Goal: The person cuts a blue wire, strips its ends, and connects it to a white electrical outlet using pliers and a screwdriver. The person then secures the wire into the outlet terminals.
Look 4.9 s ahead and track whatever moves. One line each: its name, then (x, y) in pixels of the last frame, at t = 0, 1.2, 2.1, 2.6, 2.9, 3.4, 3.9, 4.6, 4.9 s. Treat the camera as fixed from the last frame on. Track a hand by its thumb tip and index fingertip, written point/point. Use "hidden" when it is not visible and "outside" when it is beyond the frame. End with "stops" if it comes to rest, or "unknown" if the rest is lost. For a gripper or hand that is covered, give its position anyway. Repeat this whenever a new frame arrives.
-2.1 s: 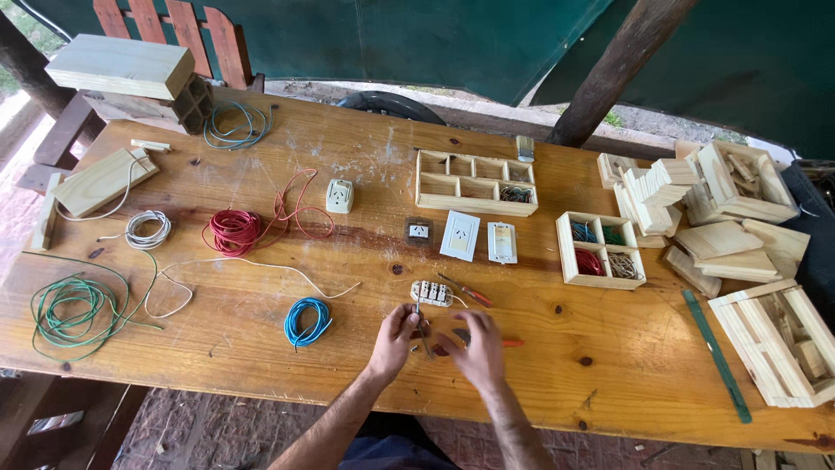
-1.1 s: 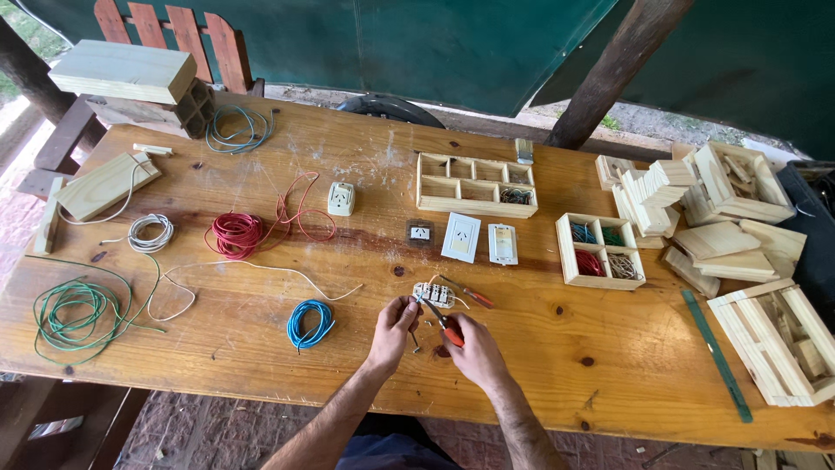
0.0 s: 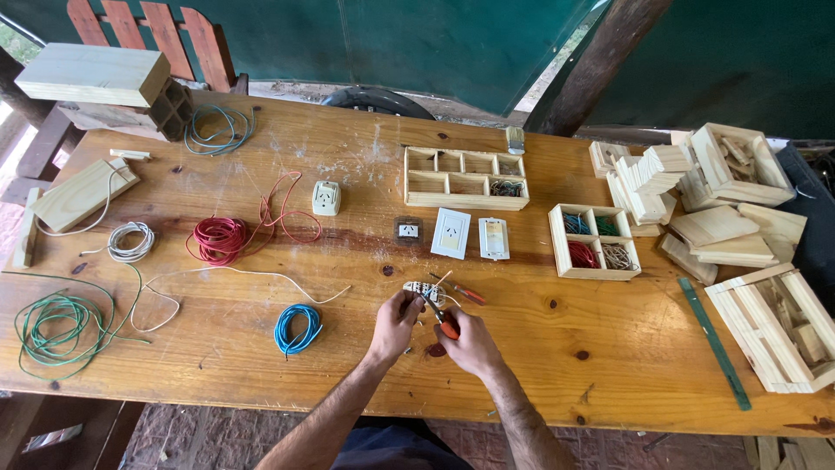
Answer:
right hand: (438, 332)/(441, 324) (434, 335)/(439, 326) (426, 334)/(437, 336) (428, 340)/(436, 339) (418, 342)/(427, 343) (422, 341)/(427, 340) (418, 339)/(429, 339) (428, 341)/(435, 337) (423, 332)/(436, 333)

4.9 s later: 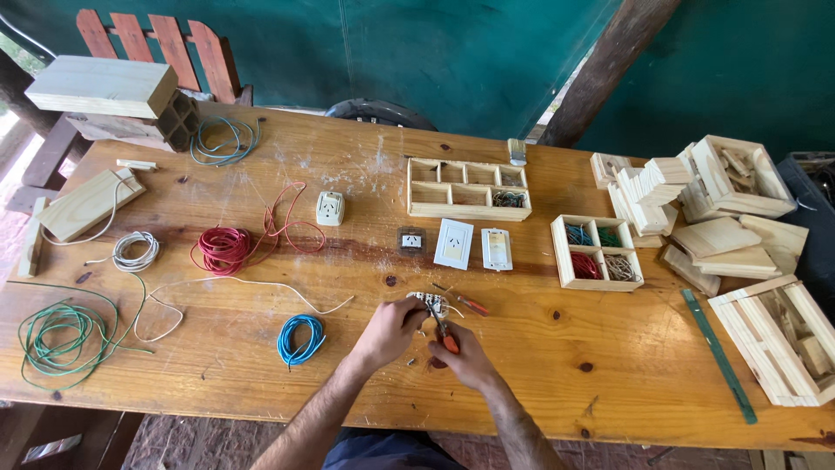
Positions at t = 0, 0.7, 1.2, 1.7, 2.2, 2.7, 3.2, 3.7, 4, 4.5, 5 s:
orange-handled cutting pliers: (445, 334) (442, 341) (445, 340) (445, 340) (446, 340) (449, 336) (449, 335) (447, 335) (452, 338) (464, 338) (454, 336)
short blue wire: (427, 307) (425, 312) (426, 312) (419, 314) (422, 311) (431, 304) (434, 302) (437, 302) stops
left hand: (424, 314)/(422, 318) (431, 318)/(419, 314) (439, 322)/(418, 308) (437, 320)/(415, 316) (441, 319)/(402, 319) (445, 314)/(408, 314) (435, 310)/(436, 303) (437, 308)/(438, 310) (438, 310)/(439, 309) stops
right hand: (427, 343)/(441, 344) (424, 349)/(430, 351) (425, 347)/(426, 347) (427, 348)/(429, 350) (436, 347)/(439, 351) (444, 343)/(452, 345) (437, 353)/(447, 353) (438, 353)/(448, 351) (442, 353)/(452, 350) (456, 354)/(460, 350) (444, 353)/(457, 352)

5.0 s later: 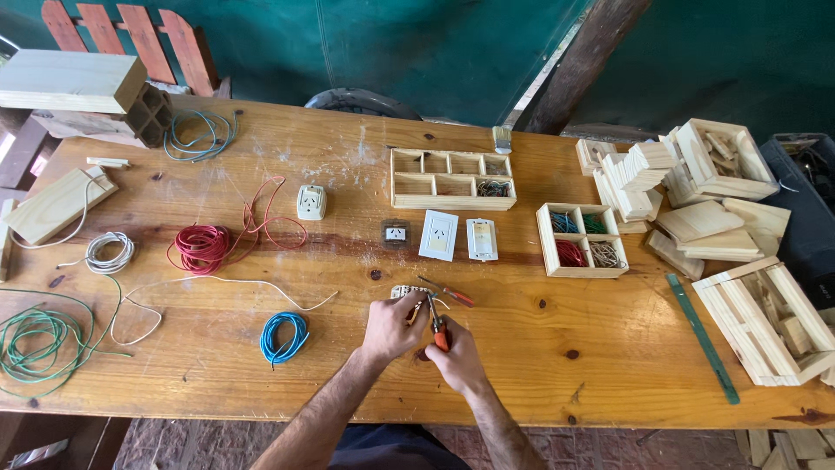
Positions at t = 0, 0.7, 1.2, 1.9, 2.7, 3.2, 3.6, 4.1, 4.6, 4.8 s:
orange-handled cutting pliers: (438, 329) (442, 330) (447, 326) (462, 342) (474, 339) (483, 333) stops
short blue wire: (425, 295) (426, 298) (416, 297) (389, 296) (388, 311) (392, 340) (405, 324) (410, 326) (410, 327) (417, 338)
left hand: (424, 304)/(428, 296) (426, 304)/(426, 295) (436, 312)/(401, 309) (388, 300)/(392, 304) (402, 316)/(397, 308) (407, 314)/(400, 307) (410, 305)/(407, 306) (407, 319)/(404, 318) stops
right hand: (430, 346)/(442, 344) (432, 347)/(449, 344) (440, 347)/(447, 343) (462, 354)/(474, 342) (479, 361)/(476, 322) (472, 348)/(484, 316) (404, 334)/(401, 330) (414, 329)/(409, 328) (411, 333)/(407, 336) (411, 332)/(412, 331)

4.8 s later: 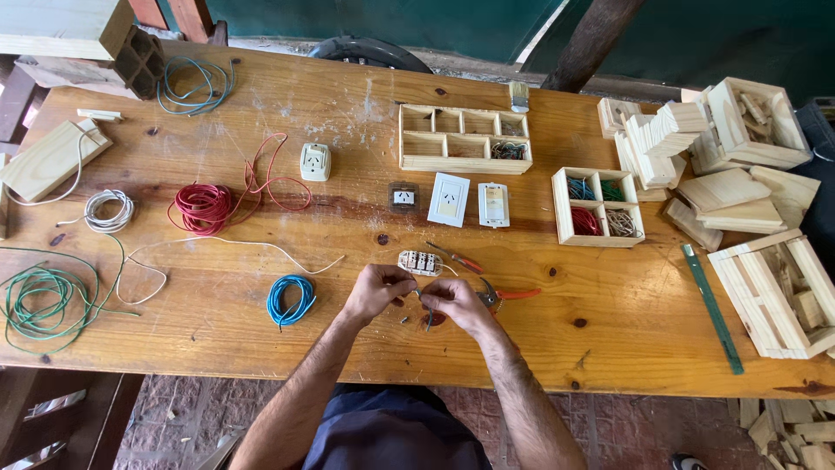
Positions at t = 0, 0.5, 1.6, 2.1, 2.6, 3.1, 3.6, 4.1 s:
short blue wire: (423, 305) (421, 298) (421, 294) (431, 312) (435, 303) (441, 319) (427, 296) (436, 319)
left hand: (416, 285)/(413, 281) (421, 282)/(416, 280) (417, 265)/(412, 266) stops

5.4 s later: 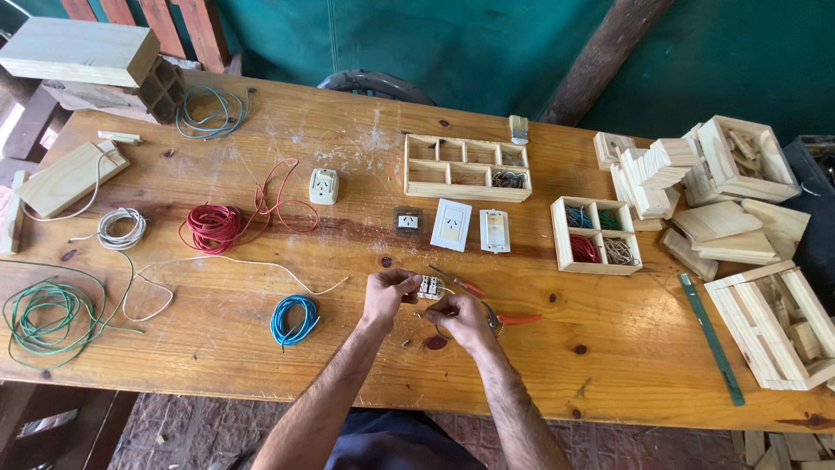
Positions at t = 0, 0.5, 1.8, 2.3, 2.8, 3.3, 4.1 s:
short blue wire: (431, 321) (425, 315) (425, 337) (460, 328) (471, 320) stops
left hand: (422, 277)/(419, 279) (420, 274)/(417, 278) (413, 270)/(412, 275) (410, 282)/(406, 261) (423, 302)/(426, 278) (416, 306)/(420, 284) (418, 307)/(419, 284)
right hand: (421, 315)/(427, 310) (418, 315)/(426, 309) (423, 321)/(421, 321) (456, 320)/(452, 322) (471, 321)/(469, 318) stops

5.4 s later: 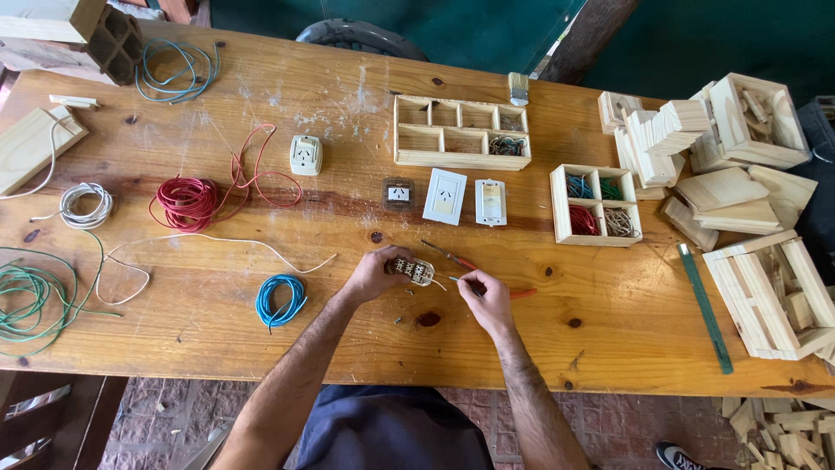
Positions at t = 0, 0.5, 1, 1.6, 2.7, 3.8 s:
short blue wire: (459, 281) (455, 283) (446, 280) (438, 277) (443, 273) (426, 279)
left hand: (411, 282)/(413, 260) (412, 283)/(414, 261) (413, 284)/(412, 262) (412, 283)/(413, 262) (412, 279)/(399, 248) (426, 266)/(419, 239)
right hand: (459, 282)/(457, 280) (454, 284)/(454, 279) (447, 281)/(445, 277) (433, 279)/(432, 273) (441, 276)/(441, 271) (426, 293)/(433, 286)

